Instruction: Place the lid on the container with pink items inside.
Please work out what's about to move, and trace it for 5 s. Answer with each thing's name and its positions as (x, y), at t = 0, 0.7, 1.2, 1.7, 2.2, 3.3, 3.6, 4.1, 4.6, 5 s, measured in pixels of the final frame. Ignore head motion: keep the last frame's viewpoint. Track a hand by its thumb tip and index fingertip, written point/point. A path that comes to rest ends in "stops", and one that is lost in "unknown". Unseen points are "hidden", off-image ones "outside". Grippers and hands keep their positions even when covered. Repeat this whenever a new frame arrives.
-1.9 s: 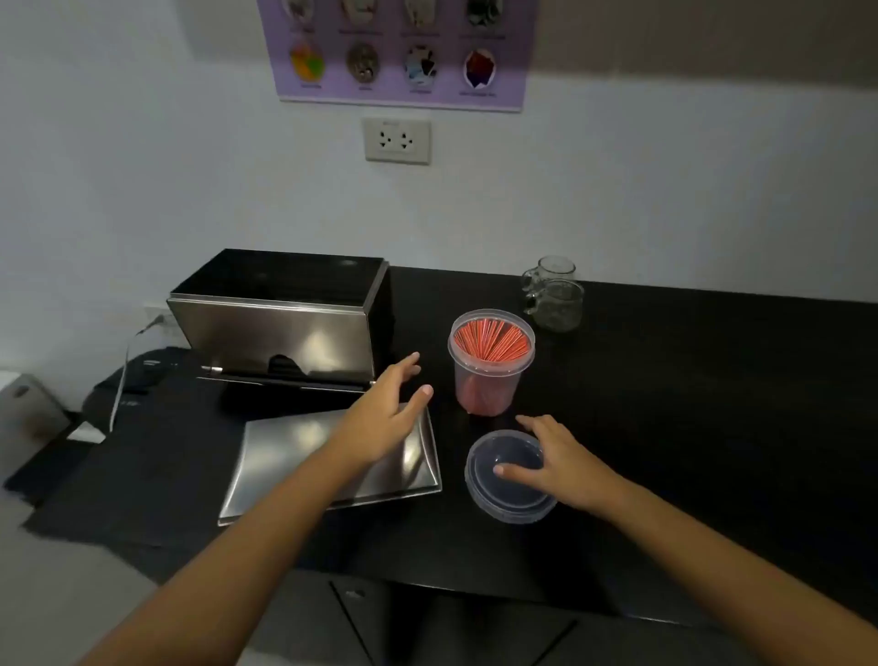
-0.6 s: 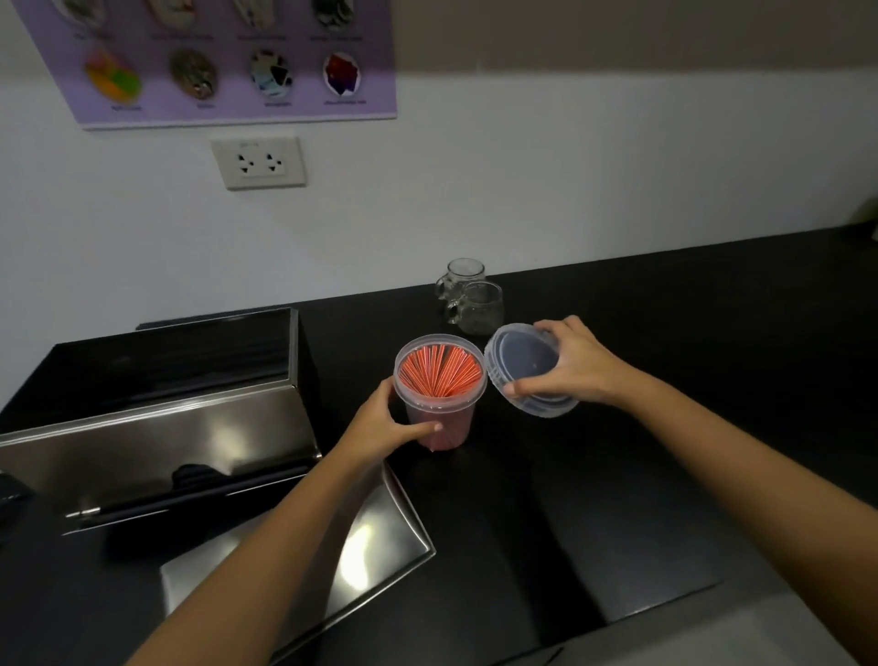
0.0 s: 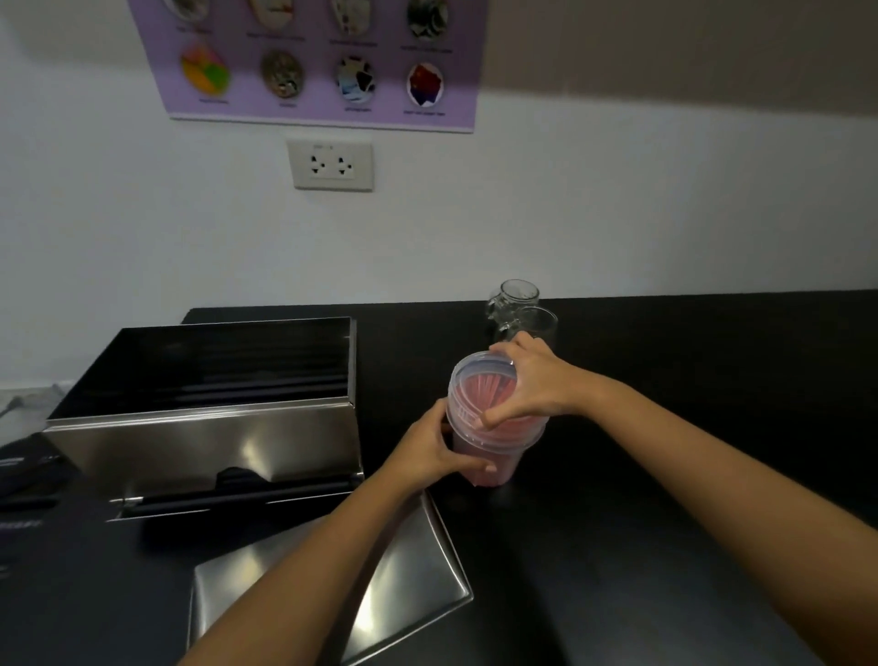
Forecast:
left hand: (496, 470)/(477, 401) (494, 470)/(473, 401) (494, 470)/(474, 404) (491, 470)/(473, 404) (495, 469)/(476, 408) (494, 469)/(473, 403) (495, 470)/(471, 403) (497, 467)/(471, 409) (494, 470)/(472, 418) (458, 500)/(424, 439)
right hand: (474, 423)/(484, 345) (472, 437)/(478, 357) (465, 436)/(477, 361) (464, 433)/(478, 363) (446, 413)/(500, 367) (470, 426)/(492, 353) (497, 447)/(479, 357) (480, 446)/(482, 366) (480, 449)/(483, 356) (481, 393)/(472, 362)

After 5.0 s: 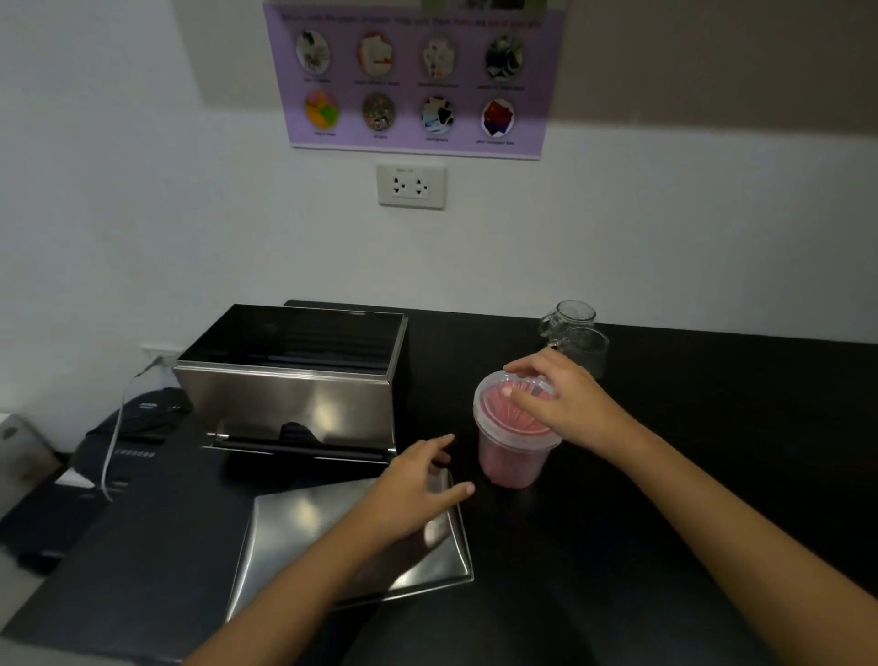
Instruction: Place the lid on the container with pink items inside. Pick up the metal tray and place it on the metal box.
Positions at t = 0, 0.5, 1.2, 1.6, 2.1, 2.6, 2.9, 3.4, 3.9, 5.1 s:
shiny rectangular metal tray: (354, 541) (362, 539) (357, 537) (358, 538) (362, 535) (358, 533) (348, 552) (299, 522) (275, 359) (297, 310)
left hand: (471, 486)/(451, 428) (298, 544)/(258, 514) (314, 526)/(242, 542) (317, 527)/(255, 547) (318, 527)/(238, 534) (320, 532)/(264, 544) (301, 554)/(277, 560) (222, 529)/(172, 513) (202, 341)/(176, 350) (207, 291)/(215, 292)
right hand: (500, 389)/(499, 363) (433, 498)/(437, 474) (431, 501)/(449, 481) (419, 497)/(455, 488) (436, 495)/(445, 500) (440, 503)/(450, 485) (432, 519)/(435, 505) (394, 473)/(404, 450) (371, 328)/(373, 318) (361, 287)/(377, 298)

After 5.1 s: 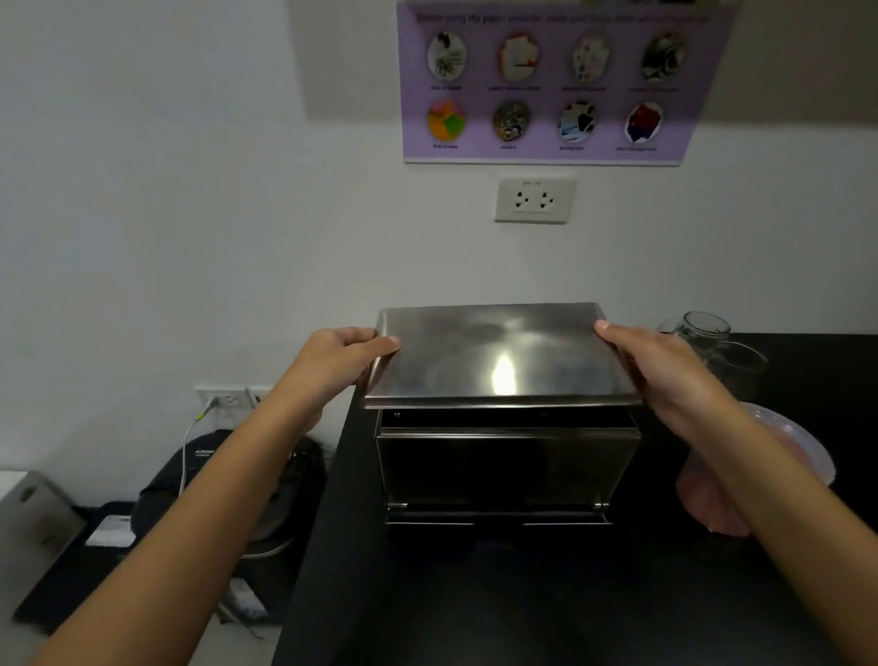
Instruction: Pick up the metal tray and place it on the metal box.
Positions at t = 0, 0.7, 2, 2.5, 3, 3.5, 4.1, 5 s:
shiny rectangular metal tray: (497, 353) (501, 375) (499, 383) stops
left hand: (398, 338)/(385, 337) (413, 353)/(405, 384) (413, 359)/(394, 358) (418, 406)/(405, 399) (415, 410)/(397, 394) (412, 413)/(393, 393) (402, 344)/(413, 366) (399, 339)/(393, 327)
right hand: (589, 324)/(586, 333) (584, 346)/(579, 354) (581, 352)/(582, 359) (611, 389)/(595, 386) (622, 409)/(605, 401) (623, 413)/(610, 401) (577, 340)/(568, 361) (582, 339)/(579, 350)

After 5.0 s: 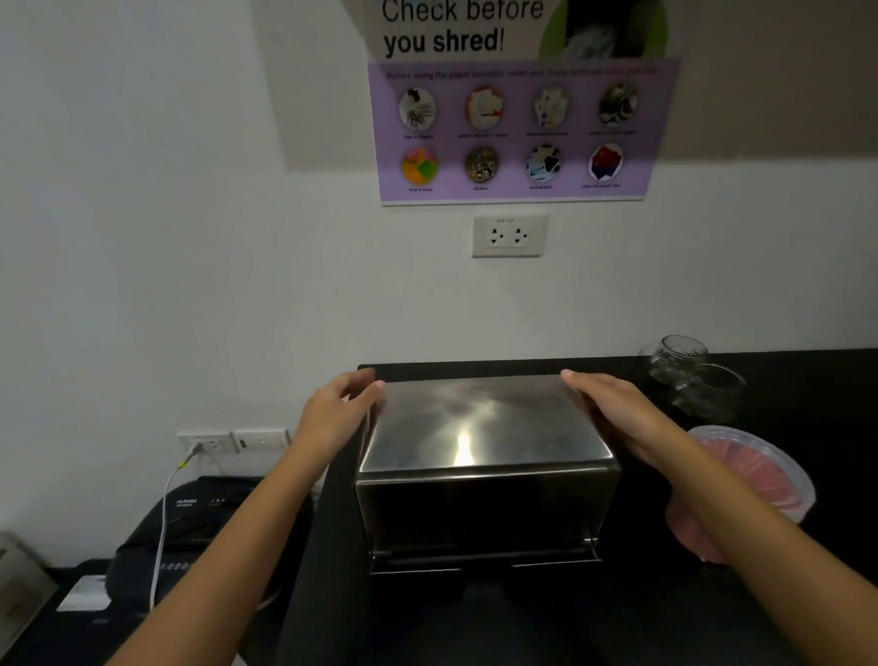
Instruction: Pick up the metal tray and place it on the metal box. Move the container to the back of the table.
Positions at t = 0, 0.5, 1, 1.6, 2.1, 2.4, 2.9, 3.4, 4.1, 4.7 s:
round clear plastic lid: (748, 472) (748, 472) (748, 472) (743, 470) (717, 460) (697, 431) (655, 394) (639, 368) (626, 345) (626, 343)
clear plastic tub of pink straws: (727, 504) (727, 504) (727, 504) (745, 506) (718, 494) (697, 463) (653, 425) (637, 396) (622, 372) (621, 369)
left hand: (379, 380)/(374, 367) (564, 380)/(577, 372) (733, 430)/(730, 384) (748, 545)/(667, 454) (730, 522)/(687, 444) (710, 490)/(668, 429) (677, 443)/(624, 404) (661, 408)/(613, 378) (647, 382)/(605, 357) (648, 383)/(603, 355)
right hand: (559, 372)/(558, 382) (679, 393)/(668, 388) (805, 406)/(788, 394) (834, 521)/(743, 428) (754, 524)/(722, 459) (731, 489)/(705, 448) (746, 450)/(759, 423) (738, 444)/(750, 414) stops

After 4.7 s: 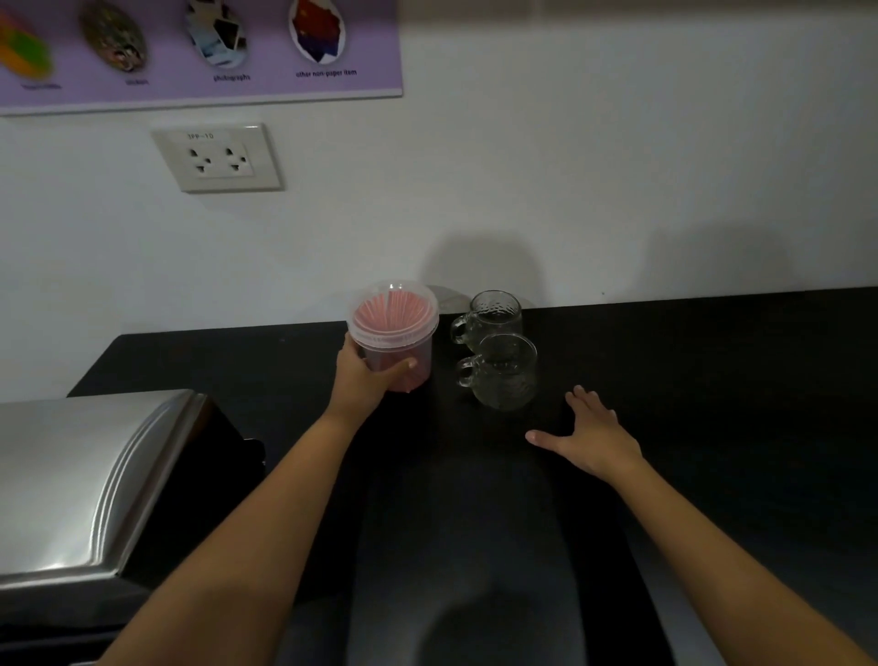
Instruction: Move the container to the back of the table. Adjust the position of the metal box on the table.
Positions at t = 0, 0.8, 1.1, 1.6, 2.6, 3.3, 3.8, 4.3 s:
shiny rectangular metal tray: (48, 485) (48, 485) (48, 485) (48, 485) (47, 442) (138, 355) (196, 303) (217, 282)
stainless steel dispenser box: (75, 567) (75, 567) (75, 567) (75, 567) (73, 520) (151, 420) (204, 359) (223, 336)
left hand: (413, 365)/(376, 325) (409, 434)/(407, 392) (269, 429)/(272, 392) outside unknown
right hand: (526, 432)/(566, 389) (523, 407)/(542, 380) (381, 436)/(401, 379) (28, 580)/(158, 401) (31, 593)/(127, 406) (145, 453)/(192, 324) (219, 373)/(253, 277) (243, 347)/(276, 260)

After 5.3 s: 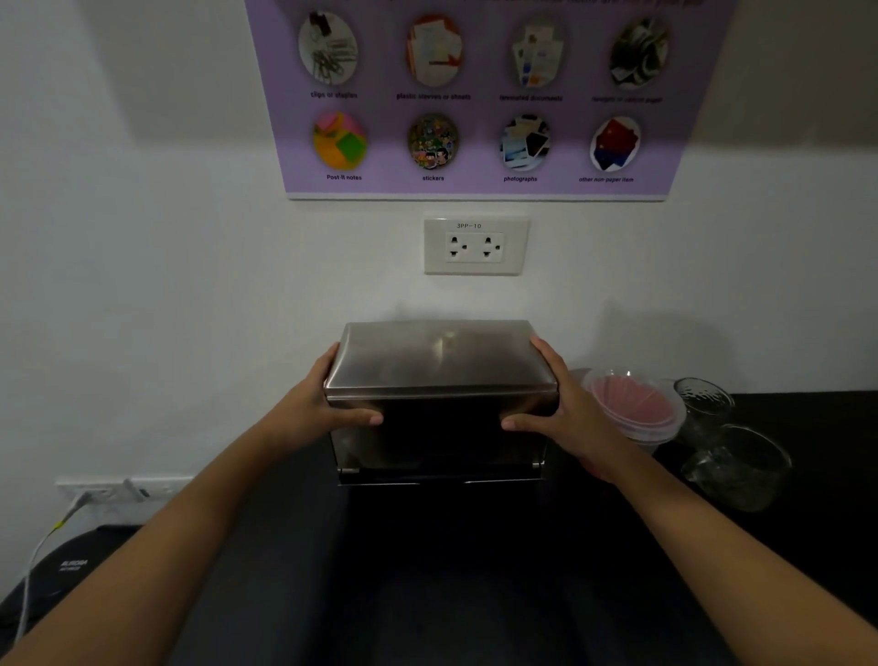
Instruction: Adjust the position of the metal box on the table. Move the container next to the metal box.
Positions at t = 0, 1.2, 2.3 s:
round clear plastic lid: (634, 401) (633, 399) (605, 394)
clear plastic tub of pink straws: (630, 426) (622, 431) (598, 428)
left hand: (378, 418)/(350, 338) (481, 570)/(425, 519) (481, 584)/(426, 522)
right hand: (500, 425)/(527, 336) (676, 437)/(673, 400) (617, 446)/(620, 383)

